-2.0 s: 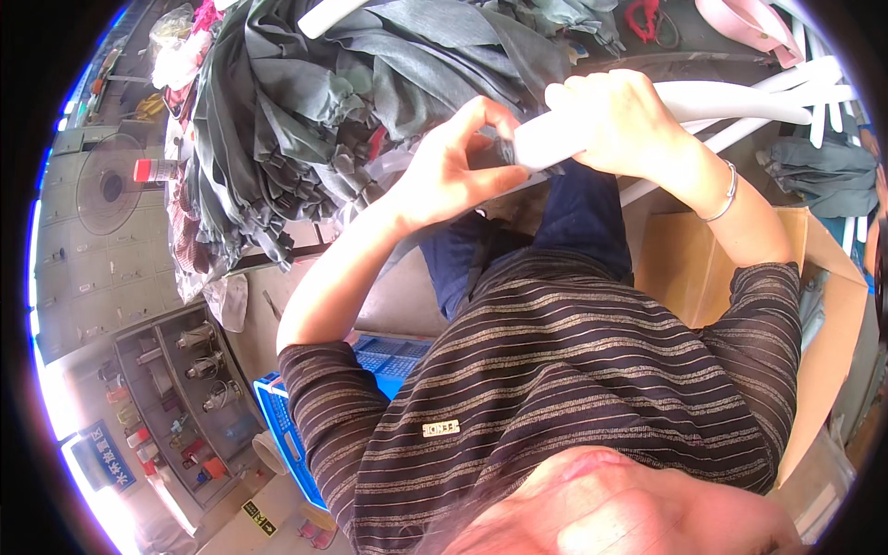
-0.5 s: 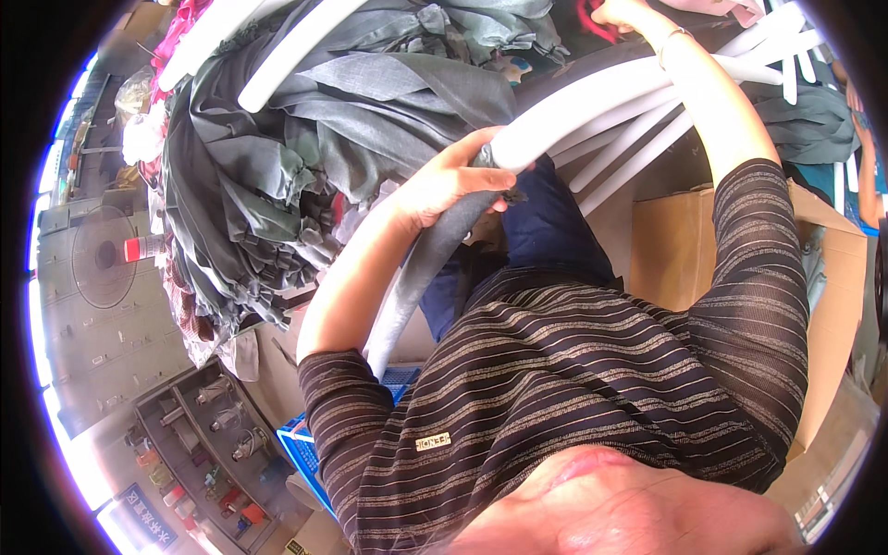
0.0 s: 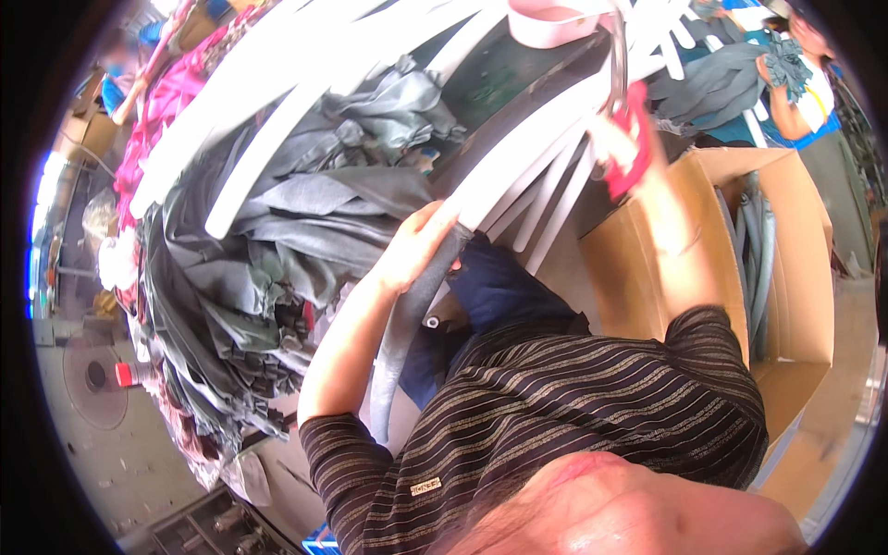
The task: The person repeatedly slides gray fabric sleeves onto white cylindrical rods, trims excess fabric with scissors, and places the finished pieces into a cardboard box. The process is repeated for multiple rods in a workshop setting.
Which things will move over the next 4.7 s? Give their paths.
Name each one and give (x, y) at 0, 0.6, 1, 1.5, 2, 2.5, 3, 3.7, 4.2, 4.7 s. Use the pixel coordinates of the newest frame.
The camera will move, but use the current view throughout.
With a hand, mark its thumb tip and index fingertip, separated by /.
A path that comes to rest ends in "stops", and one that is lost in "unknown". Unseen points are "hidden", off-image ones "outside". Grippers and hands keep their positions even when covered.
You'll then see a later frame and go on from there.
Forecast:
gray fabric sleeve fitted over a foam rod: (407, 316) (434, 306) (440, 329) (419, 344) (407, 345) (409, 347) (408, 339) (407, 333) (395, 330) (387, 317)
long white foam rod: (534, 139) (587, 138) (580, 139) (528, 173) (496, 180) (501, 188) (496, 190) (495, 185) (476, 172) (464, 174)
red-handled scissors: (627, 118) (574, 200) (571, 200) (570, 202) (547, 282) (512, 285) (507, 275) (501, 270) (481, 261) (480, 252)
left hand: (460, 211)/(465, 222) (515, 227)/(500, 215) (504, 262)/(497, 248) (477, 255)/(480, 255) (458, 247)/(458, 244) (471, 253)/(466, 253) (467, 252)/(466, 253) (462, 246)/(462, 246) (449, 248)/(453, 248) (434, 245)/(440, 236)
right hand: (586, 120)/(588, 110) (520, 189)/(533, 175) (518, 191)/(529, 178) (534, 184)/(545, 184) (539, 304)/(546, 285) (506, 307)/(514, 278) (500, 289)/(507, 275) (493, 276)/(512, 266) (484, 276)/(498, 267) (477, 261)/(492, 258)

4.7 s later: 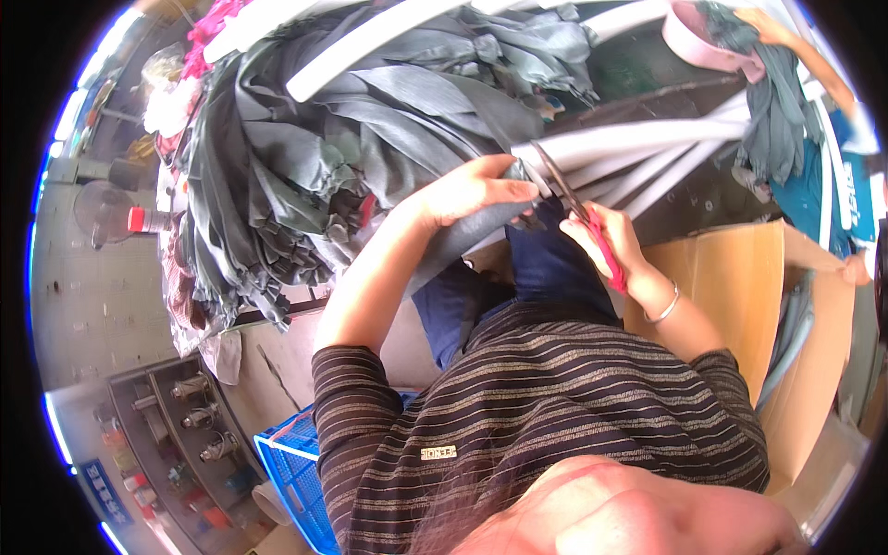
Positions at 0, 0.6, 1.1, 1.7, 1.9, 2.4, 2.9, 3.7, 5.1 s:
gray fabric sleeve fitted over a foam rod: (455, 241) (401, 294) (414, 296) (446, 294) (448, 296) (442, 325) (464, 317) (436, 311) (443, 305)
long white foam rod: (631, 136) (657, 239) stops
red-handled scissors: (583, 216) (654, 76) (637, 67) (609, 54) stops
left hand: (539, 189)/(540, 185) (431, 186)/(445, 168) (423, 188)/(442, 177) (453, 189)/(460, 178) (460, 193)/(466, 190) (493, 194)/(489, 196) (523, 255)/(490, 215) (448, 211)/(501, 222) (477, 216)/(497, 209)
right hand: (563, 225)/(577, 228) (649, 74)/(665, 70) (552, 93)/(568, 82) (473, 195)/(472, 188) (475, 201)/(478, 190) (463, 305)/(468, 294) (487, 207)/(497, 202) (471, 175)/(479, 172) (484, 202)/(497, 203)

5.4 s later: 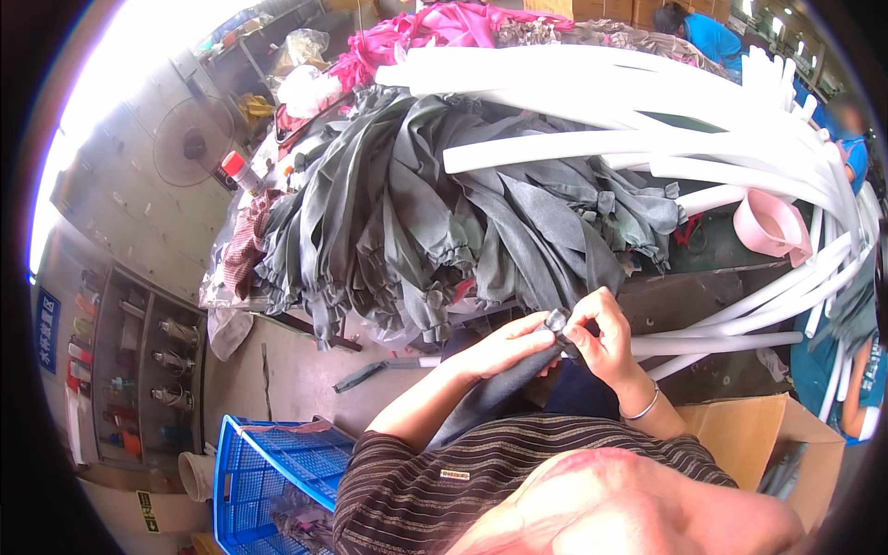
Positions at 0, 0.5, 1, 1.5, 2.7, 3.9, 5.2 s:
gray fabric sleeve fitted over a foam rod: (497, 388) (493, 397) (488, 416) (493, 418) (592, 334) (744, 404) hidden
left hand: (553, 336)/(565, 333) (559, 355)/(567, 335) (557, 397)/(569, 373) (567, 402)/(565, 395) (454, 407)/(451, 379) (580, 373)/(591, 349) (532, 342)/(544, 320)
right hand: (566, 325)/(576, 322) (561, 334)/(571, 330) (557, 376)/(559, 364) (553, 382)/(546, 345) (725, 277)/(709, 264) (658, 412)/(678, 366) (549, 392)/(550, 380)

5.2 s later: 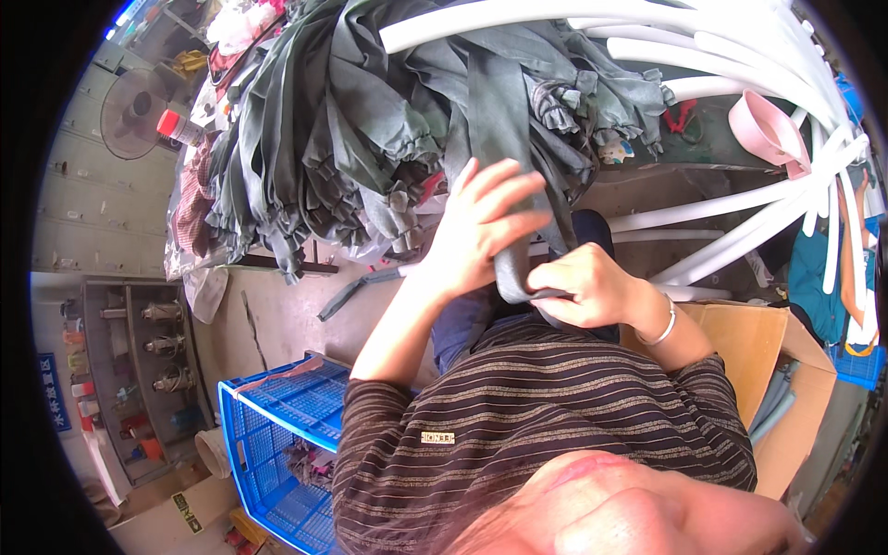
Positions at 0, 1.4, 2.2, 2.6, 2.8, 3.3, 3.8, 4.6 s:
gray fabric sleeve: (505, 173) (704, 144) (680, 142) (682, 145) (684, 145) (682, 141) (684, 132) (679, 143)
left hand: (516, 240)/(528, 213) (656, 170)/(680, 140) (668, 150)/(679, 137) stops
right hand: (543, 296)/(542, 282) (777, 135)/(782, 119) (754, 122)/(753, 123) (746, 137)/(755, 131) (747, 135)/(755, 134) (745, 124)/(743, 126) (753, 110)/(745, 103) (744, 119)/(738, 120)

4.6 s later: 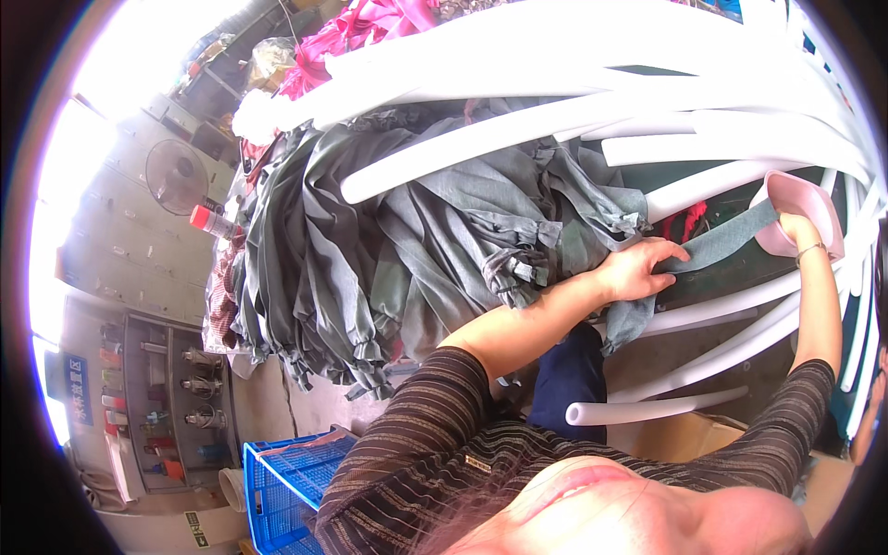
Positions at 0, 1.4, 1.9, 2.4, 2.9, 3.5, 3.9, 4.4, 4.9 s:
gray fabric sleeve: (697, 253) (685, 232) (701, 228) (709, 243) (707, 253) (704, 243) (695, 238) (468, 371) (464, 389)
left hand: (671, 284)/(685, 260) (678, 262)/(684, 246) (709, 252)/(706, 250) (717, 266)/(715, 262) (720, 273)/(716, 271) (714, 263)/(711, 261) (681, 280)/(686, 270) (480, 391)/(476, 337) (473, 397)/(468, 367)
right hand: (775, 200)/(769, 202) (797, 179)/(791, 174) (808, 186)/(802, 177) (807, 181)/(800, 182) (809, 167)/(792, 180) (801, 164)/(789, 172) (817, 163)/(822, 163) (458, 381)/(465, 364) (461, 402)/(461, 378)

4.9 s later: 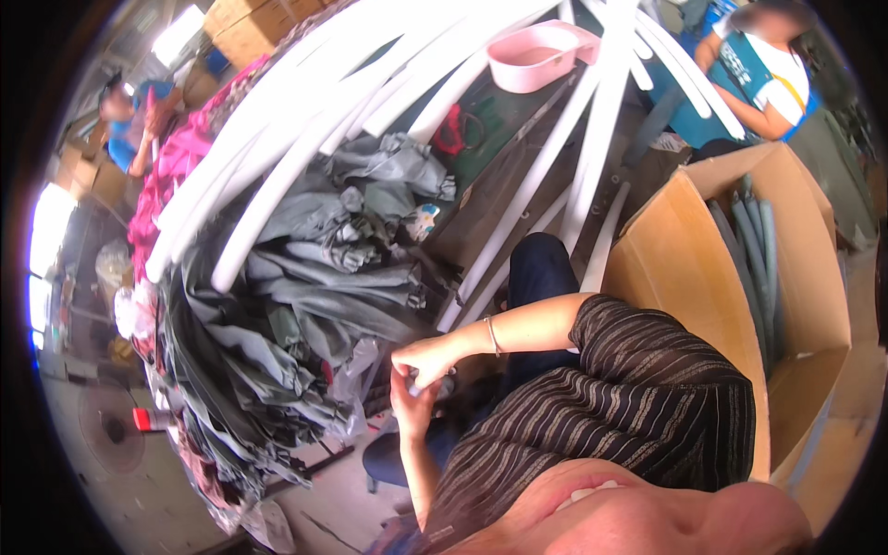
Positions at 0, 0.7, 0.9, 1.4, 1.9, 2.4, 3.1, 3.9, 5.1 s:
gray fabric sleeve: (413, 380) (413, 376) (418, 378) (420, 356) (426, 353) (421, 356) (409, 362) (423, 351) (427, 351)
left hand: (427, 381)/(402, 363) (412, 381)/(408, 374) (405, 377)/(411, 371) (413, 363)/(416, 361) (419, 354)/(420, 354) (423, 359)/(418, 358) (414, 363)/(408, 353) (426, 353)/(414, 353) (451, 362)/(410, 339)
right hand: (419, 389)/(403, 373) (414, 368)/(412, 358) (412, 374)/(412, 366) (421, 360)/(426, 353) (427, 355)/(434, 353) (424, 351)/(421, 340) (419, 361)/(424, 352) (431, 348)/(431, 343) (440, 343)/(435, 337)

